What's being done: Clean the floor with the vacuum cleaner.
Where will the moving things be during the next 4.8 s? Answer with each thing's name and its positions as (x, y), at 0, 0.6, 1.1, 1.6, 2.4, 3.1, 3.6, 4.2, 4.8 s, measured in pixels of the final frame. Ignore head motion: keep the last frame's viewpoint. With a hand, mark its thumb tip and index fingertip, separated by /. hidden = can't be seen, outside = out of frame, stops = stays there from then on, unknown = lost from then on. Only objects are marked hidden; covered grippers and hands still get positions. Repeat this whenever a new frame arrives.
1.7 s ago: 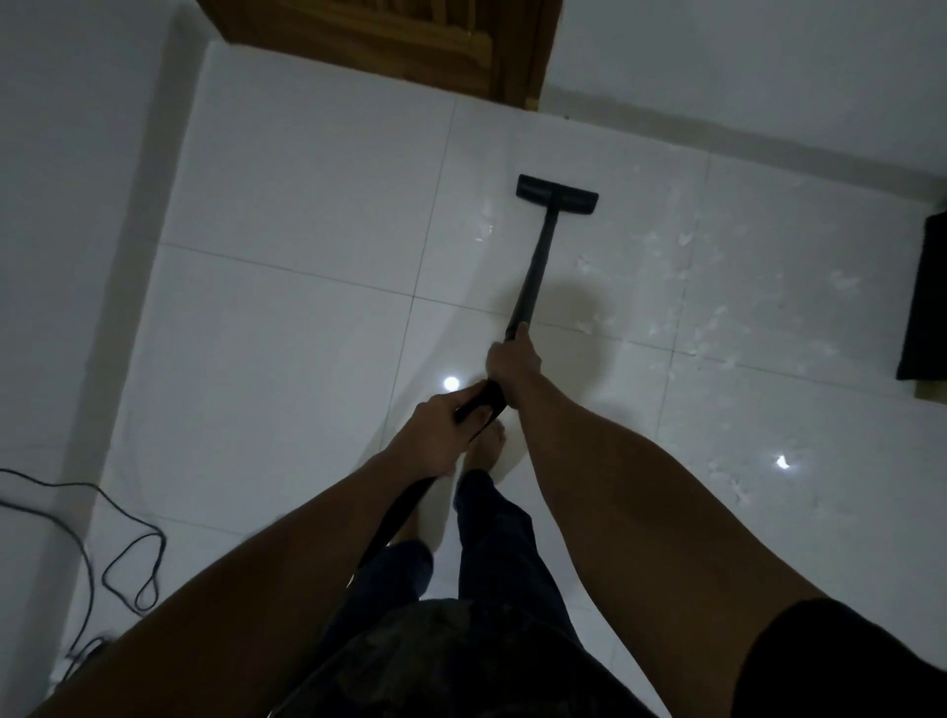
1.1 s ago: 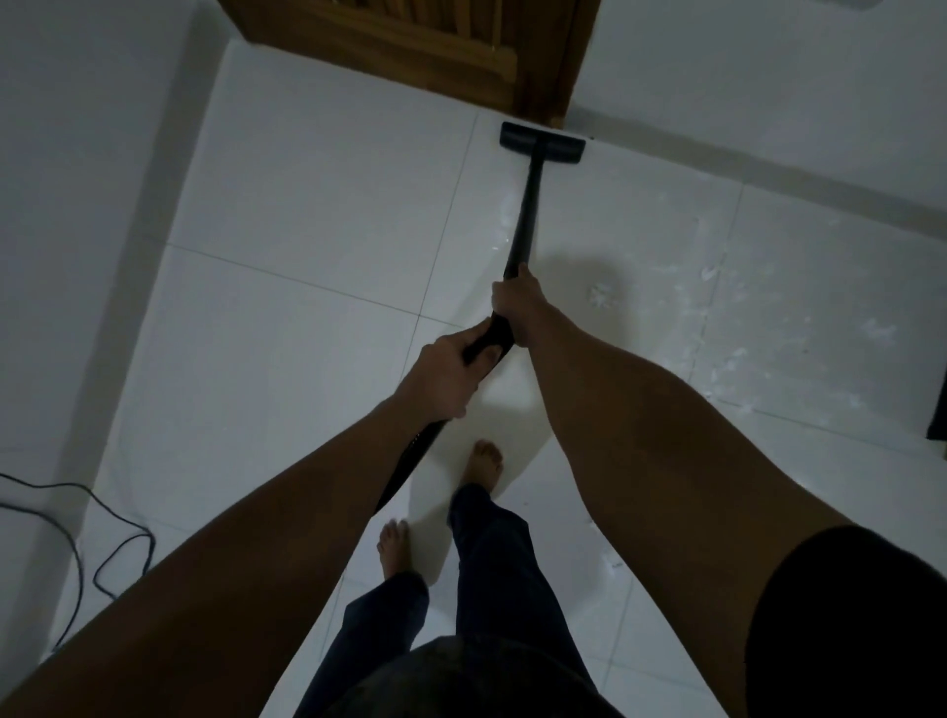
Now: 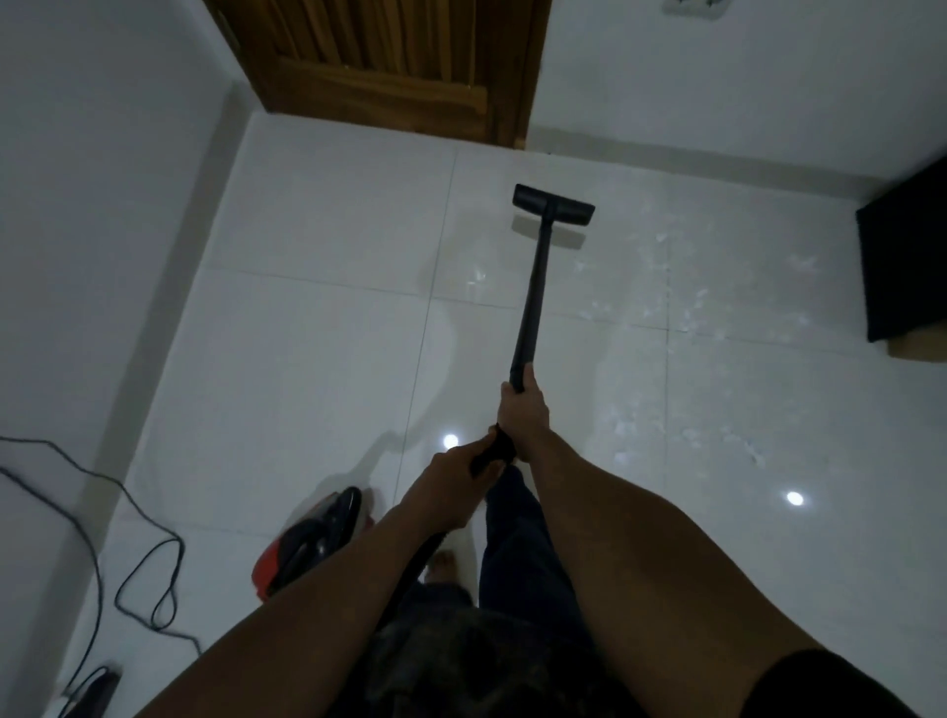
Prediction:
vacuum cleaner with black wand and floor nozzle: (533, 303) (545, 612) outside outside outside outside (645, 584) (650, 407) (664, 260)
left hand: (500, 458)/(503, 441) outside outside outside outside outside outside (670, 539)/(659, 531) (689, 354)/(678, 349)
right hand: (503, 383)/(528, 364) (511, 665)/(539, 625) outside outside outside outside (623, 645)/(637, 611) (624, 470)/(638, 446) (646, 323)/(654, 309)

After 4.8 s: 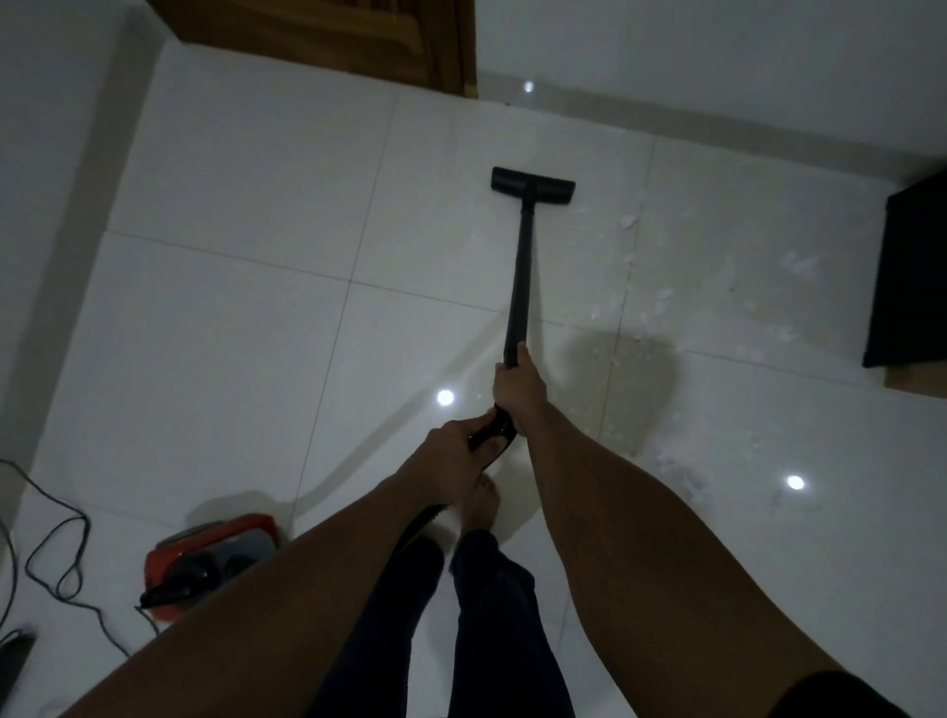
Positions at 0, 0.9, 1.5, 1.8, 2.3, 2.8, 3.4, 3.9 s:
vacuum cleaner with black wand and floor nozzle: (519, 289) (511, 143) (524, 137) (519, 158) (503, 343) (427, 683) outside outside
left hand: (501, 432)/(504, 416) (456, 263)/(464, 249) (481, 246)/(482, 234) (471, 296)/(475, 278) (444, 539)/(455, 505) outside outside outside
right hand: (502, 362)/(525, 339) (486, 232)/(512, 219) (502, 217)/(530, 206) (496, 247)/(525, 231) (471, 430)/(503, 399) (402, 707)/(444, 661) outside outside

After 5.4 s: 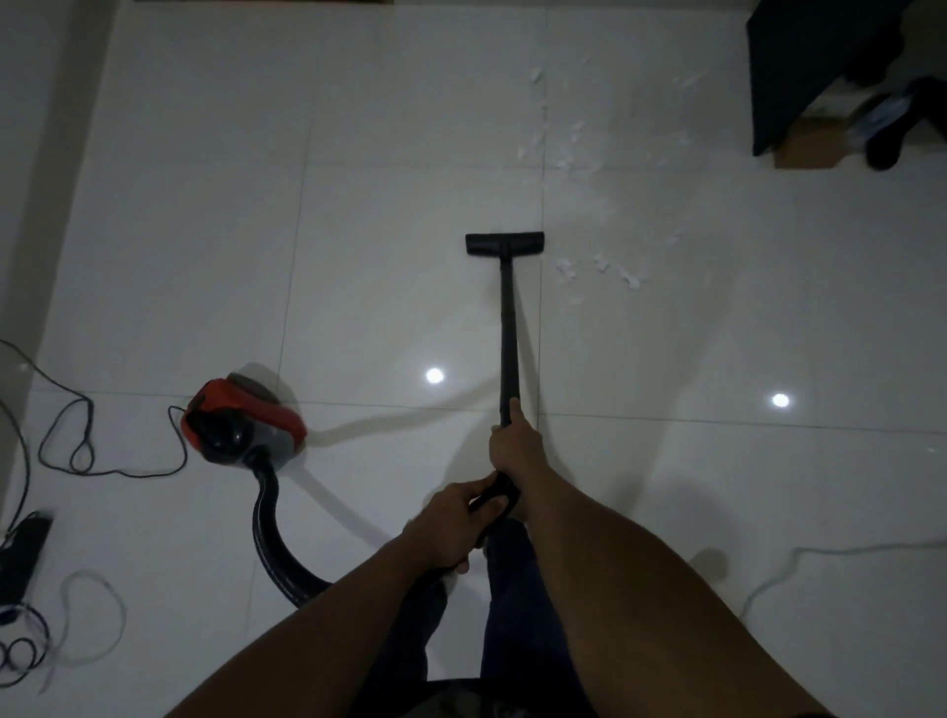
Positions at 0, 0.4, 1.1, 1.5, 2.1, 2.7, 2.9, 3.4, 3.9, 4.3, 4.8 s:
vacuum cleaner with black wand and floor nozzle: (509, 343) (529, 259) (506, 99) (506, 13) outside outside outside outside (476, 98) (514, 249) (543, 457)
left hand: (504, 491)/(506, 466) (530, 383)/(524, 377) (492, 185)/(496, 196) (500, 84)/(505, 97) outside outside outside (474, 20)/(478, 27) (444, 230)/(455, 229) (476, 398)/(465, 381) (498, 656)/(507, 611)
right hand: (497, 422)/(517, 392) (517, 339)/(535, 313) (493, 191)/(514, 171) (495, 109)/(514, 94) (491, 9)/outside outside outside (478, 45)/(500, 31) (459, 200)/(487, 185) (487, 334)/(515, 312) (508, 532)/(538, 499)

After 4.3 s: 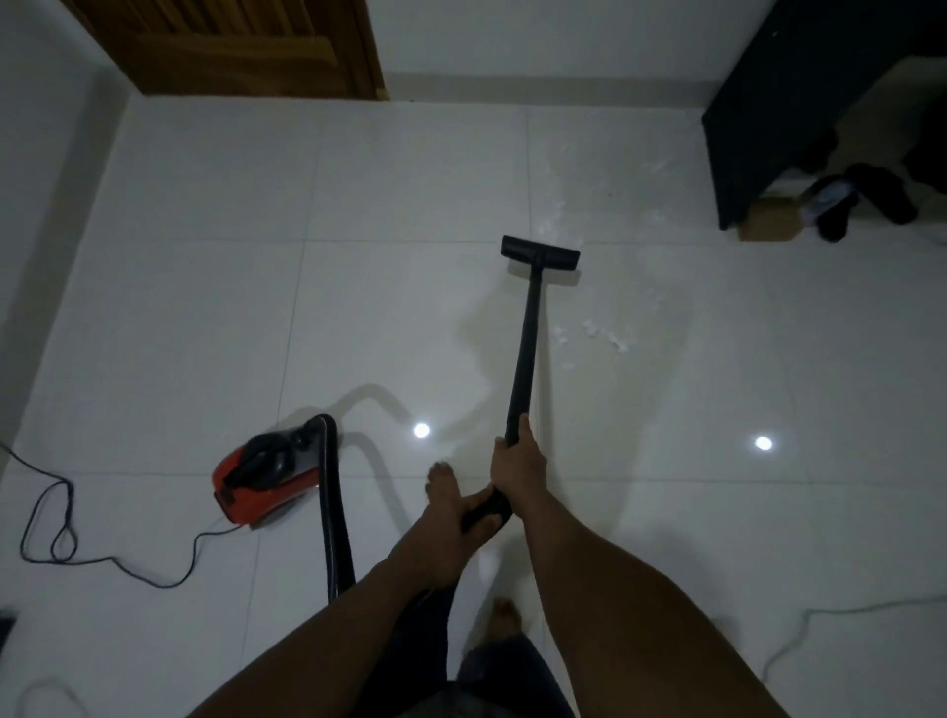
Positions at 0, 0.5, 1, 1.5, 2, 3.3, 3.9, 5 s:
vacuum cleaner with black wand and floor nozzle: (527, 355) (570, 572) outside (571, 683) (622, 521) (580, 232) (570, 89) (570, 80)
left hand: (500, 512)/(484, 486) outside outside outside outside/(640, 675) (587, 314)/(579, 334) (578, 150)/(569, 162) (571, 170)/(560, 173)
right hand: (503, 435)/(528, 410) (535, 650)/(562, 607) outside outside/(562, 686) (606, 595)/(617, 550) (566, 288)/(582, 283) (562, 158)/(575, 149) (561, 152)/(575, 145)

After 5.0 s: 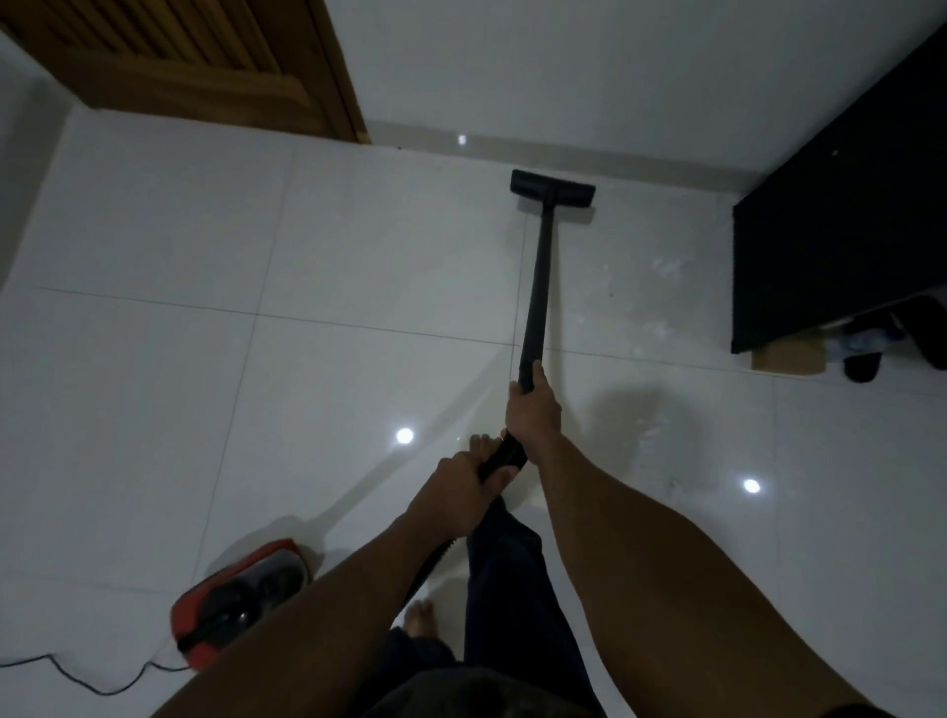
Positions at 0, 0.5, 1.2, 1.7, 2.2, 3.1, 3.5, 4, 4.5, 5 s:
vacuum cleaner with black wand and floor nozzle: (539, 299) (518, 623) outside outside outside outside outside (652, 526) (670, 339) (687, 233)
left hand: (512, 464)/(506, 437) outside outside outside outside outside outside outside/(647, 706) (693, 479)/(670, 470) (716, 345)/(690, 334)
right hand: (519, 381)/(543, 359) (486, 691)/(519, 645) outside outside outside outside outside (621, 588)/(639, 546) (647, 415)/(658, 387) (668, 309)/(677, 289)

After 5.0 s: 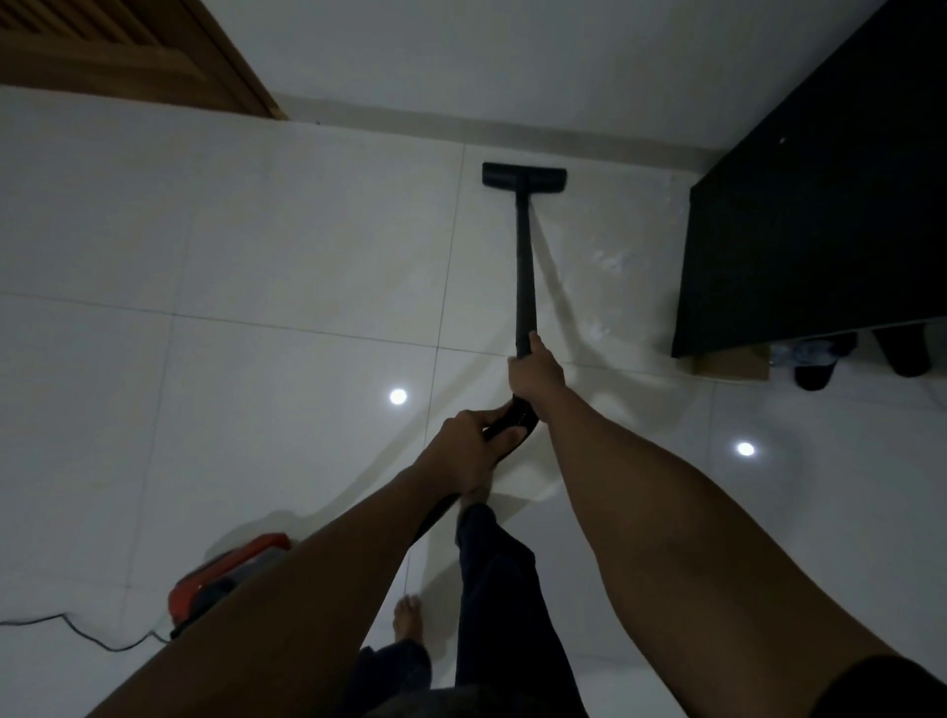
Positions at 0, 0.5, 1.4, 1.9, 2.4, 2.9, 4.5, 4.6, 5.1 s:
vacuum cleaner with black wand and floor nozzle: (525, 278) (517, 257) (448, 594) outside outside outside outside outside outside
left hand: (520, 424)/(512, 400) (509, 394)/(504, 376) outside outside outside outside outside outside outside
right hand: (514, 357)/(537, 328) (508, 328)/(530, 305) (427, 653)/(461, 616) outside outside outside outside outside outside

